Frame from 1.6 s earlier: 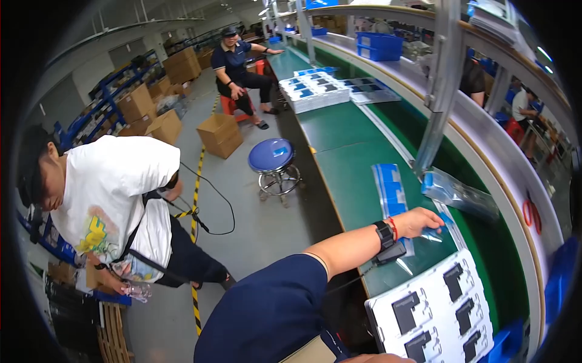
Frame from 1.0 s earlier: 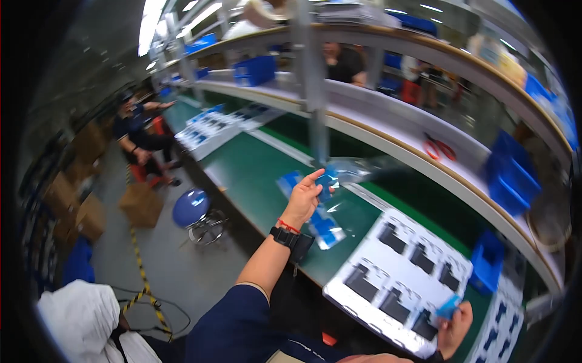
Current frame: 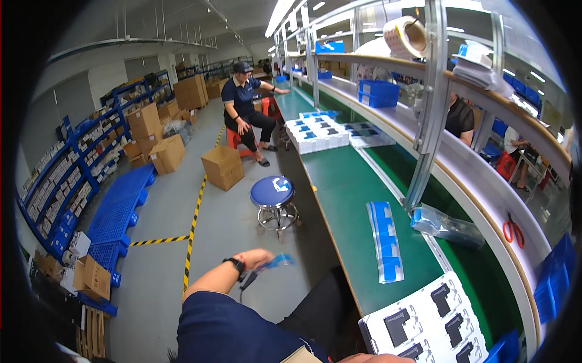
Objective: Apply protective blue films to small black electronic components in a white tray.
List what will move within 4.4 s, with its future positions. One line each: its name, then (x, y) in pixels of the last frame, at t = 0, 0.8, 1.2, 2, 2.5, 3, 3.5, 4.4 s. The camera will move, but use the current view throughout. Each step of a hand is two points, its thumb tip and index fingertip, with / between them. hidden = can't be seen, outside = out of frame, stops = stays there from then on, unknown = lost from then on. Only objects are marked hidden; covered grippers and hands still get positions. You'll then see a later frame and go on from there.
clear plastic backing strip: (275, 262) (435, 262) (426, 270) (426, 271) (425, 271) (426, 272) (427, 270) (481, 268)
blue protective film: hidden outside (467, 354) (462, 354) (462, 355) (460, 355) (458, 355) (473, 340)
blue protective film: hidden (453, 256) (439, 263) (440, 264) (441, 265) (442, 265) (441, 264) (500, 257)
left hand: (266, 269)/(271, 270) (434, 255)/(441, 250) (424, 265)/(430, 260) (422, 265)/(427, 263) (422, 266)/(428, 263) (422, 266)/(427, 264) (421, 266)/(427, 265) (470, 265)/(485, 252)
right hand: outside outside outside (472, 360)/outside (470, 361)/outside (468, 362)/outside (464, 362)/outside (482, 321)/(489, 321)

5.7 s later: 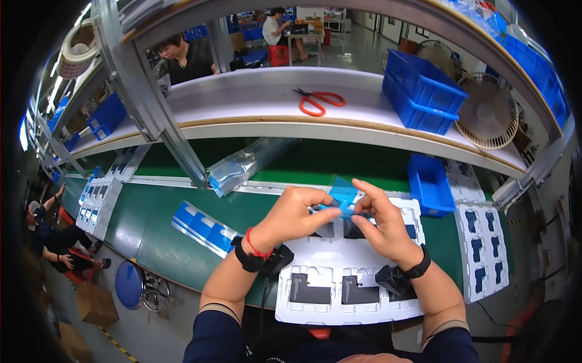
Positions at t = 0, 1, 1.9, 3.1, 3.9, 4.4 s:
clear plastic backing strip: (338, 201) (273, 159) (281, 161) (286, 160) (336, 191) (341, 201)
blue protective film: (346, 204) (360, 225) (359, 227) stops
blue protective film: (343, 186) (262, 145) (271, 148) (277, 151) hidden hidden
left hand: (336, 212)/(334, 206) (252, 149)/(258, 140) (263, 154)/(269, 144) (271, 156)/(276, 146) (331, 206)/(334, 172) (329, 211)/(347, 189)
right hand: (356, 219)/(356, 183) (379, 225)/(384, 229) (378, 228)/(383, 230) (384, 229)/(390, 212) (344, 193)/(346, 185) (347, 207)/(348, 202)

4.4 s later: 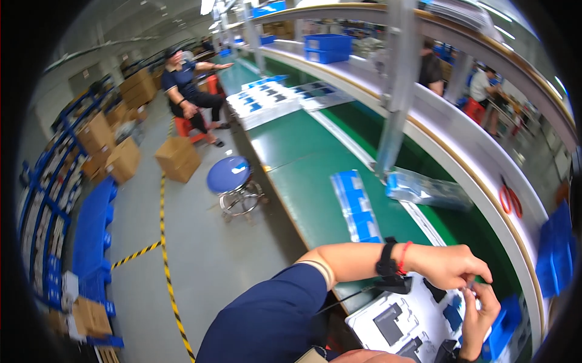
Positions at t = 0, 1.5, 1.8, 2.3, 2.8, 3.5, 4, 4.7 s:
clear plastic backing strip: (471, 285) (461, 261) (454, 269) (438, 226) (446, 223) (441, 219) (447, 229) hidden
blue protective film: hidden (470, 263) (468, 270) (443, 283) (437, 286) (436, 287) (434, 287) (444, 291)
left hand: (461, 285)/(484, 281) (466, 257)/(469, 258) (465, 264)/(468, 267) (459, 189)/(463, 185) (461, 193)/(464, 191) (461, 194)/(463, 193) (462, 197)/(465, 196) (474, 268)/(484, 264)
right hand: (467, 292)/(471, 289) (475, 285)/(489, 269) (472, 284)/(473, 282) (452, 294)/(451, 299) (447, 296)/(448, 300) (446, 297)/(446, 301) (441, 299)/(444, 300) (454, 299)/(480, 276)

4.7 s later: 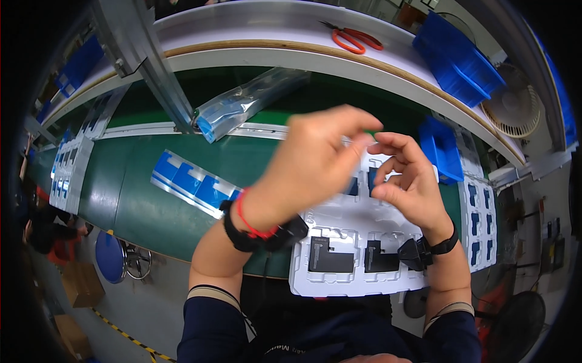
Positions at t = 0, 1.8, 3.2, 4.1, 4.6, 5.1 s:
clear plastic backing strip: hidden (204, 191) (385, 193) (368, 159) (367, 164) (355, 148)
blue protective film: hidden hidden (382, 216) (415, 183) (403, 190) (418, 251)
left hand: (364, 144)/(374, 128) (195, 186)/(188, 181) (394, 182)/(409, 145) (385, 182)/(381, 178) (384, 200)/(378, 199) (357, 149)/(374, 110)
right hand: (369, 192)/(378, 140) (398, 276)/(402, 271) (392, 233)/(392, 232) (407, 197)/(427, 149) (414, 204)/(419, 182) (434, 253)/(437, 256)

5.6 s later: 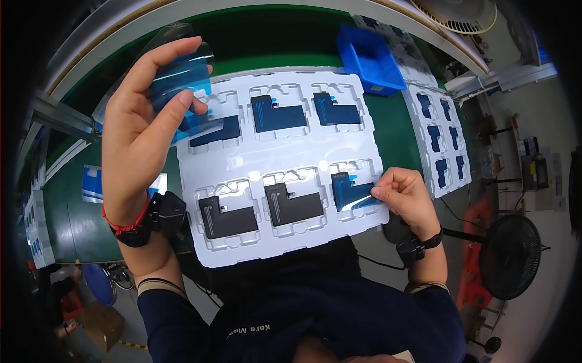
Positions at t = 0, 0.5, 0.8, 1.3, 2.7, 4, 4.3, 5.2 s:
clear plastic backing strip: (185, 91) (187, 92) (188, 93) (190, 91) (201, 59) (180, 67) (192, 77) (189, 75)
blue protective film: (353, 191) (352, 191) (350, 192) (350, 191) hidden (335, 190) stops
blue protective film: hidden hidden hidden hidden (362, 71) (303, 192) (302, 200) (297, 202)
blue protective film: hidden hidden hidden hidden hidden (174, 49) (184, 69) (181, 67)
right hand: (373, 191)/(380, 194) (372, 191)/(380, 193) (370, 192)/(376, 195) (372, 191)/(383, 176) (355, 67)/(364, 49) (336, 195)/(343, 195) (333, 198)/(339, 197) (328, 199)/(336, 201)

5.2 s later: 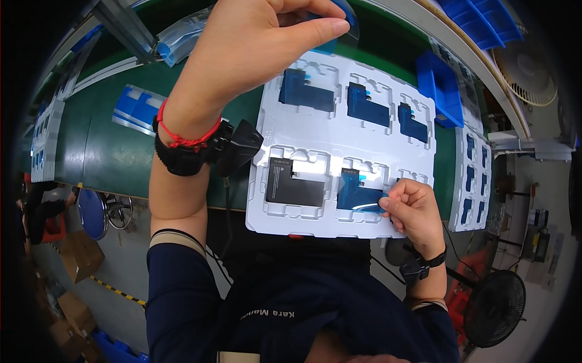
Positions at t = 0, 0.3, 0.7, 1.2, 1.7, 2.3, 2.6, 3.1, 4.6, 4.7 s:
clear plastic backing strip: (333, 34) (333, 51) (336, 45) (399, 90) (396, 108) (393, 117) (350, 91) (312, 141) (227, 20) (232, 32)
blue protective film: (329, 23) (323, 35) (326, 35) (404, 84) (407, 106) (429, 112) (470, 122) (368, 103) (299, 183) (299, 183)
left hand: (340, 29)/(341, 20) (340, 30)/(341, 22) (340, 24)/(342, 16) (370, 85)/(412, 58) (376, 102)/(399, 101) (402, 92)/(370, 98) (367, 38)/(341, 51) (358, 110)/(351, 105) outside outside
right hand: (383, 200)/(389, 204) (381, 201)/(387, 205) (374, 205)/(381, 201) (410, 123)/(433, 85) (414, 125)/(430, 97) (458, 129)/(461, 111) (463, 125)/(480, 101) (396, 134)/(409, 112) (324, 188)/(332, 192) (323, 188)/(332, 192)

